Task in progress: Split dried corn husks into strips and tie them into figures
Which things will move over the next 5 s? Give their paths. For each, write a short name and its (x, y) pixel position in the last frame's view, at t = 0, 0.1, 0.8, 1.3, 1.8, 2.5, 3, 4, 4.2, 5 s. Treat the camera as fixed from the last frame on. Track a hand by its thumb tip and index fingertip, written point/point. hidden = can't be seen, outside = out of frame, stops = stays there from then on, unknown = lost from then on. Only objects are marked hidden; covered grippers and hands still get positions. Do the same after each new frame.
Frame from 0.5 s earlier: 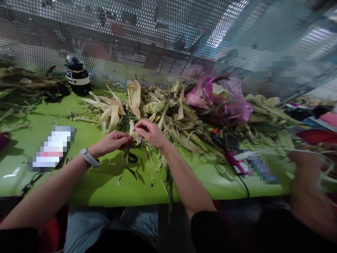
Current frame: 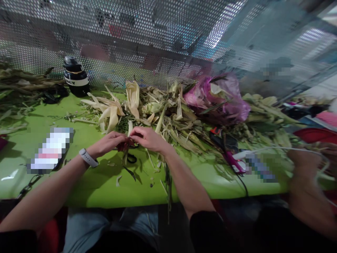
pale corn husk strips with a thin green tie: (129, 138) (129, 138) (129, 136) (126, 137) (124, 137) (129, 131) (129, 130) (126, 129) (127, 133) (123, 142)
left hand: (129, 138)/(130, 148) (129, 138)/(129, 148) (127, 141)/(129, 139) (124, 140)/(126, 138) (122, 135)/(124, 133) (124, 135)/(130, 129) (123, 133)/(130, 126) (120, 122)/(117, 126) (126, 130)/(121, 132) (129, 132)/(129, 140)
right hand: (132, 138)/(131, 139) (133, 139)/(131, 140) (136, 148)/(134, 149) (126, 147)/(125, 142) (125, 140)/(127, 139) (127, 134)/(124, 130) (126, 133)/(125, 131) (138, 122)/(140, 127) (131, 132)/(134, 134) (129, 149)/(129, 151)

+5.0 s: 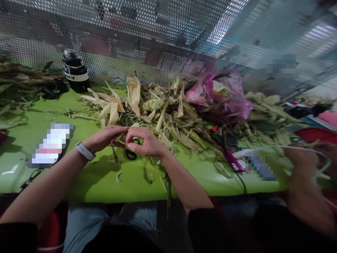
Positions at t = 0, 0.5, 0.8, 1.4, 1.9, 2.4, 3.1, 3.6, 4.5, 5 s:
pale corn husk strips with a thin green tie: (123, 138) (135, 128) (131, 130) (130, 135) (130, 133) (128, 136) (130, 134) (127, 136) (122, 120) (127, 125)
left hand: (130, 129)/(129, 136) (128, 135)/(129, 135) (123, 120)/(119, 110) (132, 137)/(130, 125) (135, 130)/(133, 127) (128, 128)/(128, 125) (130, 132)/(127, 128) (126, 128)/(127, 123) (122, 119)/(121, 126) (116, 116)/(119, 121)
right hand: (129, 145)/(130, 147) (131, 137)/(125, 127) (132, 133)/(129, 129) (129, 124)/(132, 127) (131, 121)/(134, 126) (132, 129)/(129, 128) (132, 127)/(132, 122) (135, 126)/(133, 121) (126, 131)/(128, 131) (131, 125)/(133, 128)

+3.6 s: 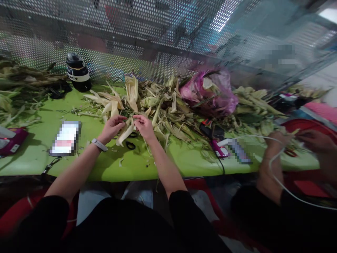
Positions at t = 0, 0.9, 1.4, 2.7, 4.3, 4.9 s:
pale corn husk strips with a thin green tie: (128, 130) (123, 117) (127, 121) (129, 119) (128, 120) (128, 127)
left hand: (126, 124)/(127, 120) (123, 117)/(123, 122) (118, 114)/(121, 118) (125, 123)/(126, 123) unknown
right hand: (135, 122)/(132, 117) (127, 126)/(128, 126) (131, 121)/(132, 123) (131, 121)/(132, 123) (130, 122)/(130, 123) (133, 130)/(130, 133)

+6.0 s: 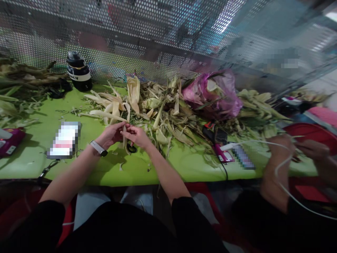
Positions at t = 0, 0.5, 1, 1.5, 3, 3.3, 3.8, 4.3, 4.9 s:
pale corn husk strips with a thin green tie: (125, 125) (128, 125) (125, 127) (123, 127) (137, 119) (135, 122) (132, 119) (137, 117) (142, 121)
right hand: (123, 133)/(126, 135) (125, 134)/(126, 133) (130, 128)/(131, 127) (129, 139)/(124, 128) (129, 127)/(126, 125) (127, 131)/(124, 126) (127, 132)/(124, 128) (132, 126)/(131, 125) (132, 125)/(132, 124)

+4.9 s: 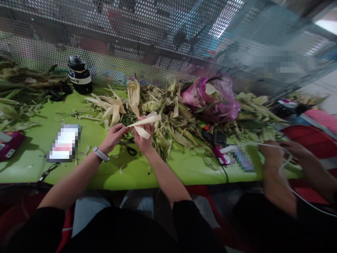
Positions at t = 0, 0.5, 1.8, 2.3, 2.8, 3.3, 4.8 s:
pale corn husk strips with a thin green tie: (142, 124) (138, 121) (131, 115) (135, 118) (136, 130) (133, 120) (130, 123)
left hand: (130, 128)/(125, 133) (133, 129)/(131, 128) (126, 123)/(125, 123) (126, 122)/(124, 126) (130, 129)/(126, 132) (133, 131)/(129, 132) (126, 125)/(124, 124)
right hand: (133, 128)/(132, 126) (133, 127)/(132, 126) (129, 132)/(130, 134) (135, 125)/(133, 125) (133, 129)/(130, 127) (134, 126)/(136, 122) (128, 129)/(130, 129)

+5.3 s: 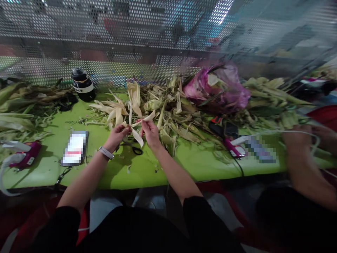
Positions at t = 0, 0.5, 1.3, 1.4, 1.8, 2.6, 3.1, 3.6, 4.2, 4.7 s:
pale corn husk strips with a thin green tie: (135, 126) (134, 126) (134, 126) (134, 127) (134, 126) (134, 130) (135, 129) (135, 127) (135, 135) (130, 136)
left hand: (133, 128)/(130, 130) (131, 129)/(128, 128) (131, 128)/(128, 130) (131, 129)/(128, 130) (132, 130)/(129, 131) (132, 131)/(129, 133) (134, 133)/(130, 133) (136, 133)/(131, 134) (137, 138)/(134, 136) (134, 142)/(132, 141)
right hand: (142, 122)/(138, 123) (137, 124)/(136, 127) (135, 126)/(138, 128) (135, 126)/(138, 128) (135, 126)/(137, 128) (135, 129)/(134, 129) (136, 127)/(135, 128) (135, 128)/(135, 131) (134, 130)/(134, 130) (131, 136)/(130, 133)

